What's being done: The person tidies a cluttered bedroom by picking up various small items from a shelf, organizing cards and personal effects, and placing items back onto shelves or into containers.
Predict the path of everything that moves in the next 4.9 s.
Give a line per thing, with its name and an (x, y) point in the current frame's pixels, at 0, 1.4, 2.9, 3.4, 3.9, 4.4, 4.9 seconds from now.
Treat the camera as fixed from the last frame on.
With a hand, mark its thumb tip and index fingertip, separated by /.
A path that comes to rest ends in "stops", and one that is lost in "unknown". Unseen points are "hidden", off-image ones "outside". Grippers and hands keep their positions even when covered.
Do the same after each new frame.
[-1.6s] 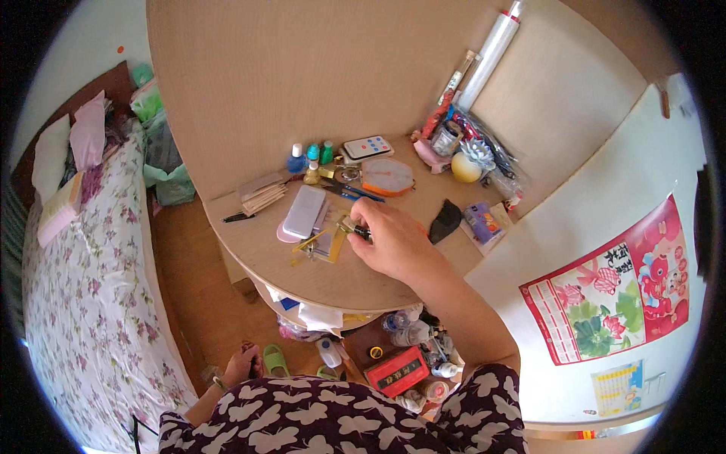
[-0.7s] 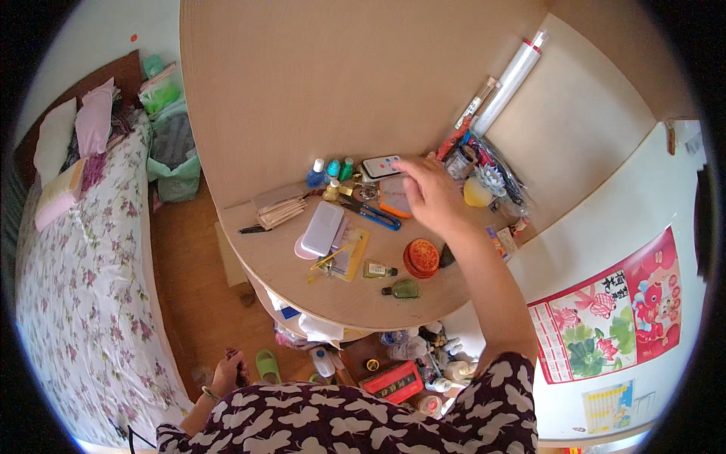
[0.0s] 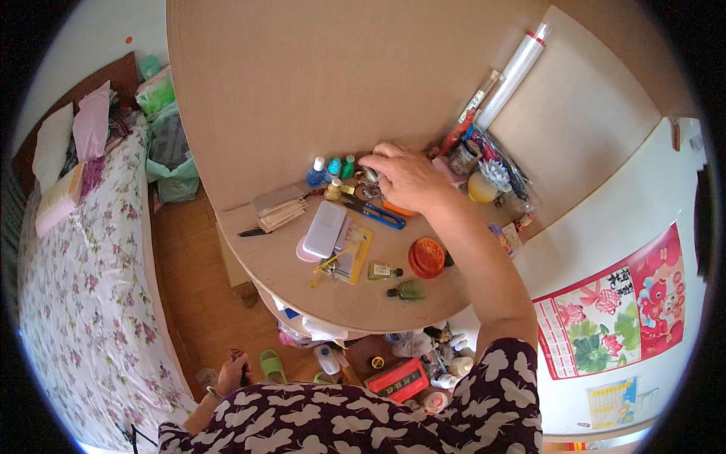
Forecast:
small labelled bottle with black cap: (383, 271) (383, 271) (383, 271) (385, 273) (371, 164) (362, 168) (362, 168)
right hand: (387, 174)/(371, 162) (412, 303)/(409, 277) (376, 162)/(380, 149) (389, 273)/(398, 259) (372, 169)/(373, 156) (374, 167)/(383, 154) (394, 184)/(396, 179)

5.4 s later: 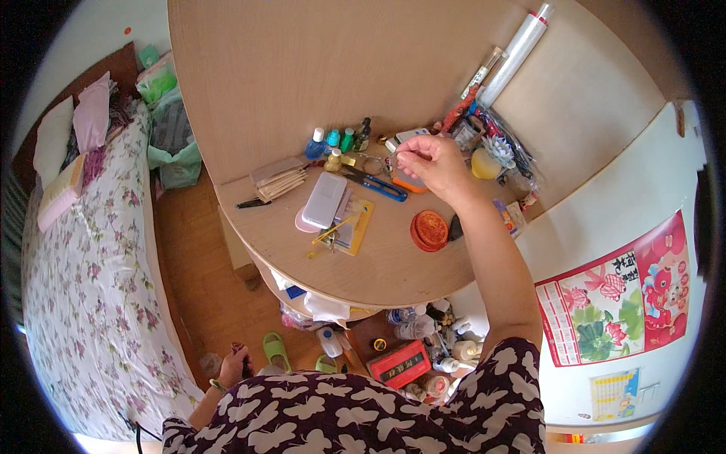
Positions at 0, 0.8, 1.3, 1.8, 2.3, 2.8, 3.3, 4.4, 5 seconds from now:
bunch of metal rings: (392, 162) (432, 187) (365, 157) (383, 154) (398, 156) (420, 160) (466, 240) hidden (345, 341)
bunch of dark red bead bracelets: (244, 360) (241, 360) (242, 359) (242, 360) (242, 362) (240, 361) (248, 352) (316, 344) (309, 389)
right hand: (400, 155)/(396, 155) (433, 179)/(431, 164) (377, 159)/(380, 154) (379, 156)/(383, 154) (369, 159)/(371, 155) (427, 146)/(418, 150) (494, 232)/(474, 223) (405, 320)/(393, 326) (373, 314)/(334, 317)

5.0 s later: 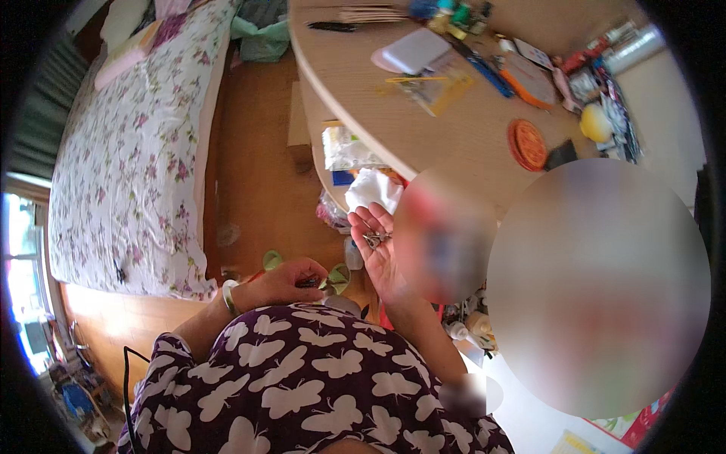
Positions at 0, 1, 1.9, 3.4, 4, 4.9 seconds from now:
bunch of dark red bead bracelets: (309, 283) hidden hidden (194, 252) (189, 254) (151, 351)
left hand: (322, 291)/(325, 280) (160, 314)/(164, 313) (218, 281)/(227, 284) (213, 266)/(215, 260) (172, 240)/(190, 239) (139, 336)/(139, 336)
right hand: (421, 221)/(375, 206) (226, 254)/(222, 252) (209, 253)/(196, 256) (192, 256)/(193, 248) (200, 276)/(195, 268) (168, 298)/(172, 301)

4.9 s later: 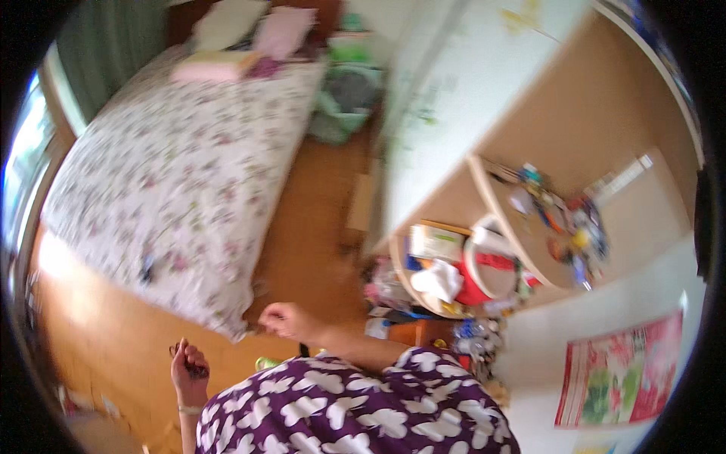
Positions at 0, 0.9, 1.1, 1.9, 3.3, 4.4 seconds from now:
bunch of metal rings: hidden (235, 312) hidden hidden (33, 206) (32, 169)
bunch of dark red bead bracelets: (193, 364) (160, 387) (156, 389) (78, 350) (19, 231) (31, 169)
left hand: (181, 342)/(184, 343) (145, 378)/(145, 371) (141, 379)/(142, 373) (72, 343)/(72, 338) (18, 228)/(22, 223) (32, 166)/(34, 163)
right hand: (264, 319)/(264, 323) (223, 308)/(219, 310) (200, 316)/(198, 318) (101, 293)/(103, 297) (34, 196)/(33, 205) (29, 151)/(32, 159)

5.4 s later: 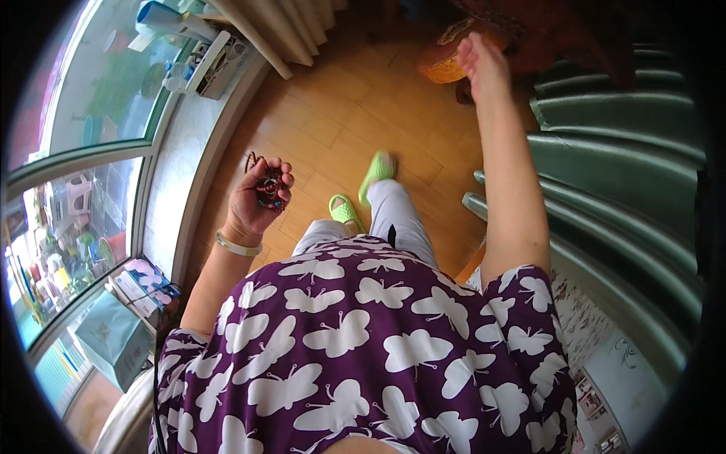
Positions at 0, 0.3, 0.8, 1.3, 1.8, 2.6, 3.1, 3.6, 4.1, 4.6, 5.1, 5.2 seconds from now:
bunch of metal rings: (268, 187) (294, 84) outside hidden hidden hidden hidden hidden hidden hidden hidden hidden
bunch of dark red bead bracelets: (268, 187) (294, 83) outside outside outside hidden hidden hidden hidden hidden hidden hidden
dark wooden drawer: hidden hidden outside outside (469, 3) outside outside outside hidden hidden hidden hidden
left hand: (261, 162)/(277, 164) (288, 63)/(306, 63) outside outside outside outside (344, 5)/outside (373, 231)/(379, 225) (390, 365)/(388, 366) (413, 412)/(414, 407) (420, 431)/(422, 424) (429, 430)/(430, 422)
right hand: (473, 36)/(470, 36) outside outside (464, 2)/(452, 7) (461, 5)/(446, 12) outside outside/(473, 1) (357, 276)/(350, 274) (352, 357)/(352, 351) (306, 371)/(303, 365) (338, 406)/(331, 404) (347, 411)/(340, 410)

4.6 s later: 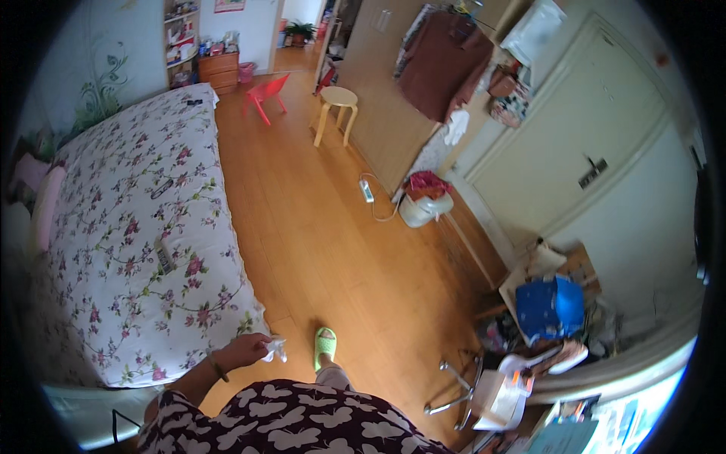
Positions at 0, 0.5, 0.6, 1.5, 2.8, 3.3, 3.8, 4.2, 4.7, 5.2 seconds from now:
crumpled grey-brown cloth: hidden hidden hidden (230, 50) (230, 50) (230, 50) (230, 50) (230, 50) (234, 48) (205, 16)
left hand: (268, 352)/(268, 343) (295, 252)/(288, 258) (286, 237)/(279, 246) (239, 107)/(240, 109) (210, 56)/(210, 58) (175, 19)/(172, 19) (166, 20)/(163, 22) (154, 26)/(150, 27) (160, 19)/(159, 18) (171, 20)/(172, 20)
right hand: (384, 410)/(385, 412) (397, 307)/(405, 309) (393, 287)/(402, 289) (332, 147)/(333, 151) (267, 73)/(271, 75) (234, 61)/(234, 63) (231, 67)/(229, 70) (231, 57)/(236, 53) (238, 50)/(237, 50) (210, 16)/(208, 17)

